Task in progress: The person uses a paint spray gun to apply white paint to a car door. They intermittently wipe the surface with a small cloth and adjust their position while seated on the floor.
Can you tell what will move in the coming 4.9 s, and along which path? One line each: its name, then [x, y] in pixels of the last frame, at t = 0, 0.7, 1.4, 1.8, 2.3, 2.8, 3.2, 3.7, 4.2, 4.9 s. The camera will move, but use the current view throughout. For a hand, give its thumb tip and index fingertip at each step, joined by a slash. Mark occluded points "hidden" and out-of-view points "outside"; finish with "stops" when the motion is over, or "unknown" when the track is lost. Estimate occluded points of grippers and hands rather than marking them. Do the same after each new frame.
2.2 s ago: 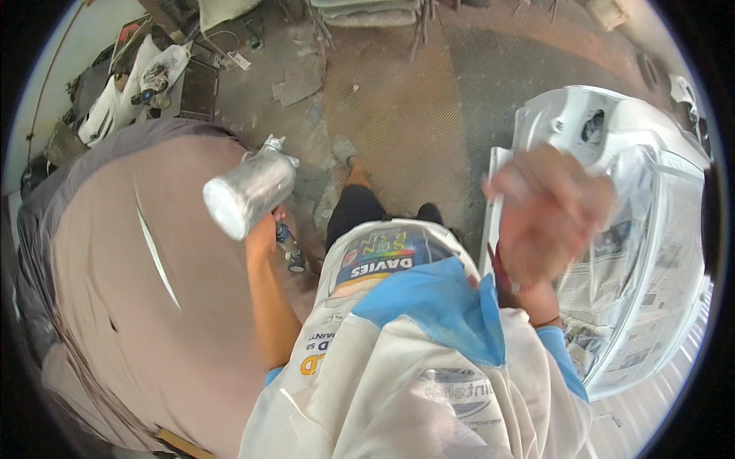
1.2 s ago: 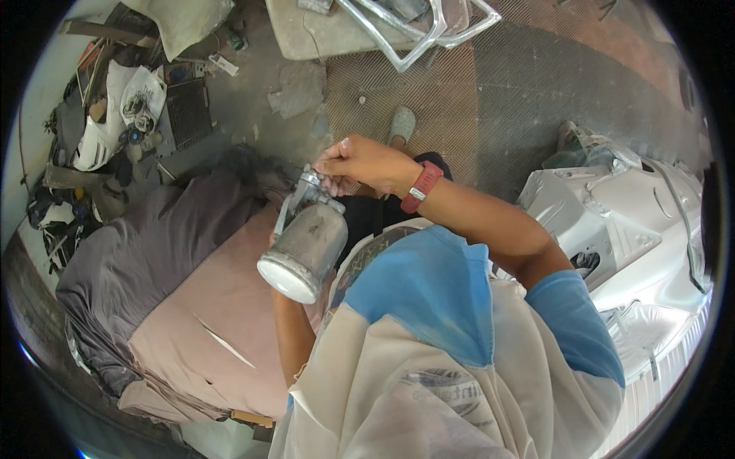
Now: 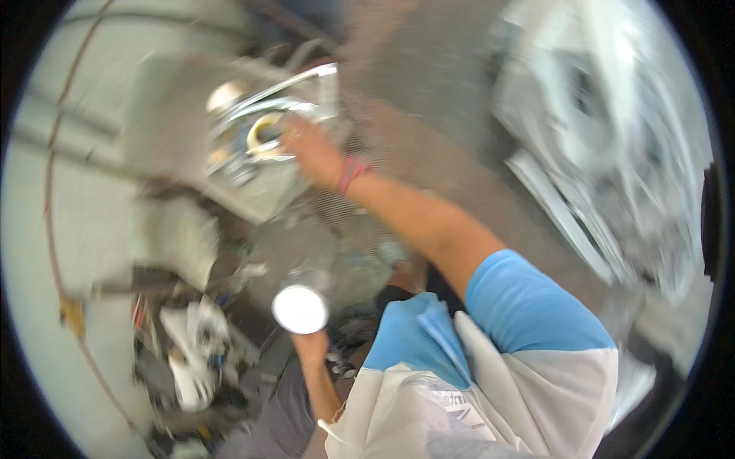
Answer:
metal paint spray gun with white-lidded cup: [303, 304] [571, 254] [624, 331] [634, 332] [645, 337] [665, 306] [682, 269] [691, 243] [695, 208] [695, 170]
roll of masking tape: [268, 134] [582, 342] [623, 356] [637, 358] [648, 357] [667, 323] [663, 319] [675, 293] [670, 269] [684, 218]
left hand: [315, 318]/[312, 311] [559, 279]/[552, 276] [617, 341]/[621, 332] [630, 338]/[633, 332] [642, 341]/[646, 335] [663, 311]/[665, 306] [680, 276]/[680, 271] [691, 247]/[690, 244] [695, 210]/[695, 208] [696, 173]/[695, 172]
right hand: [295, 152]/[287, 143] [568, 342]/[567, 337] [613, 354]/[611, 351] [630, 353]/[628, 351] [645, 352]/[642, 347] [662, 322]/[660, 320] [663, 318]/[662, 316] [673, 293]/[673, 293] [670, 269]/[669, 270] [684, 219]/[683, 221]

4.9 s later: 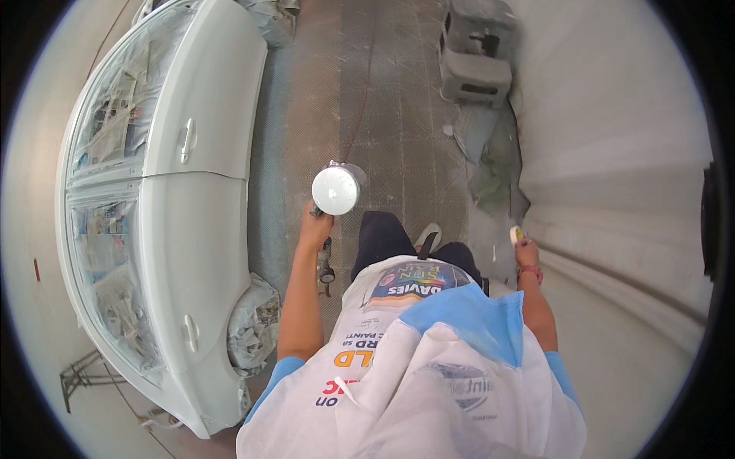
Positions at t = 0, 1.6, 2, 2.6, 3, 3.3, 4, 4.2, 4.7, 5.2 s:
metal paint spray gun with white-lidded cup: [338, 190] [336, 50] [341, 85] [340, 174] [303, 203] [262, 199] [247, 173] [244, 167] [236, 165] [246, 139]
roll of masking tape: [517, 236] outside stops
small off-white wiping wad: hidden hidden hidden hidden hidden hidden [246, 141] [242, 134] [250, 150] [254, 119]
left hand: [331, 205]/[333, 205] [337, 48]/[330, 55] [343, 84]/[331, 95] [345, 176]/[340, 183] [313, 206]/[314, 206] [269, 196]/[271, 195] [246, 175]/[248, 182] [245, 171]/[244, 178] [243, 162]/[239, 167] [249, 136]/[245, 144]
right hand: [516, 241]/[519, 244] outside unknown

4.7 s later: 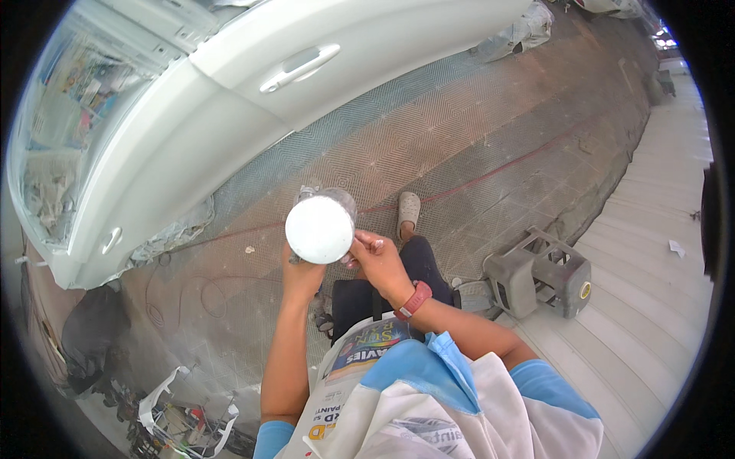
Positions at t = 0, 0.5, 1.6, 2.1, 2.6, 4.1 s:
metal paint spray gun with white-lidded cup: [320, 226] [359, 190] [325, 165] [321, 175] [313, 180] [307, 191]
small off-white wiping wad: [353, 240] [394, 189] [411, 106] [408, 112] [420, 94] [437, 43]
left hand: [332, 244]/[320, 227] [368, 201]/[351, 187] [332, 167]/[333, 170] [328, 177]/[329, 176] [320, 182]/[321, 181] [316, 192]/[314, 191]
right hand: [347, 241]/[341, 238] [388, 192]/[385, 190] [413, 110]/[411, 103] [409, 114]/[408, 108] [421, 96]/[419, 91] [437, 44]/[439, 43]

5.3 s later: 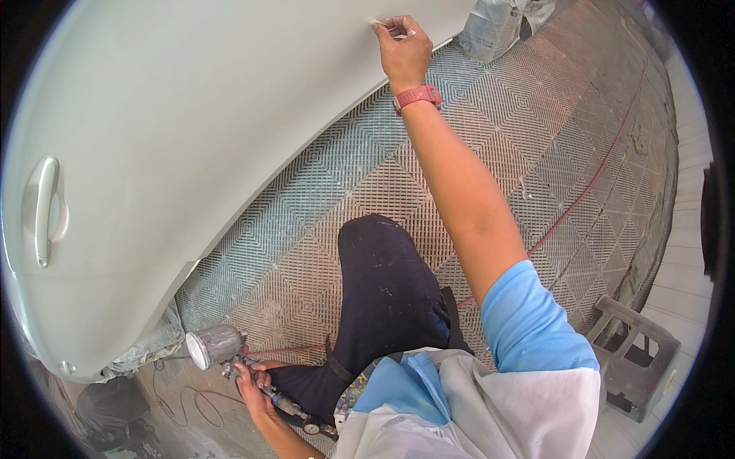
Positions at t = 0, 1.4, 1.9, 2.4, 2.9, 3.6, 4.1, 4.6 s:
right hand: [374, 24]/[384, 26] [369, 27]/[369, 26] stops

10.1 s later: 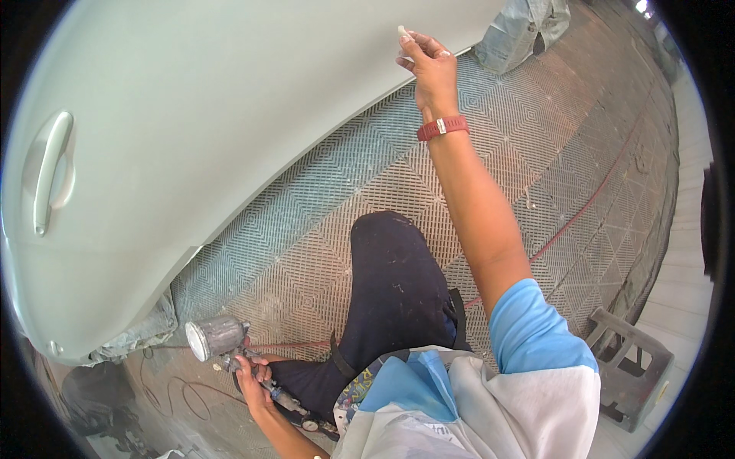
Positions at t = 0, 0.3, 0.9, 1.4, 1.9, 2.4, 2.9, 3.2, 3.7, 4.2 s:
small off-white wiping wad: [402, 31] [398, 26] [393, 19] stops
right hand: [402, 38]/[402, 35] [399, 29]/[402, 28] [396, 24]/[400, 23] [396, 25]/[399, 24] [395, 26]/[399, 28] [391, 24]/[398, 26] [391, 24]/[399, 26] [391, 25]/[399, 27] [394, 25]/[400, 28] [397, 23]/[404, 26]

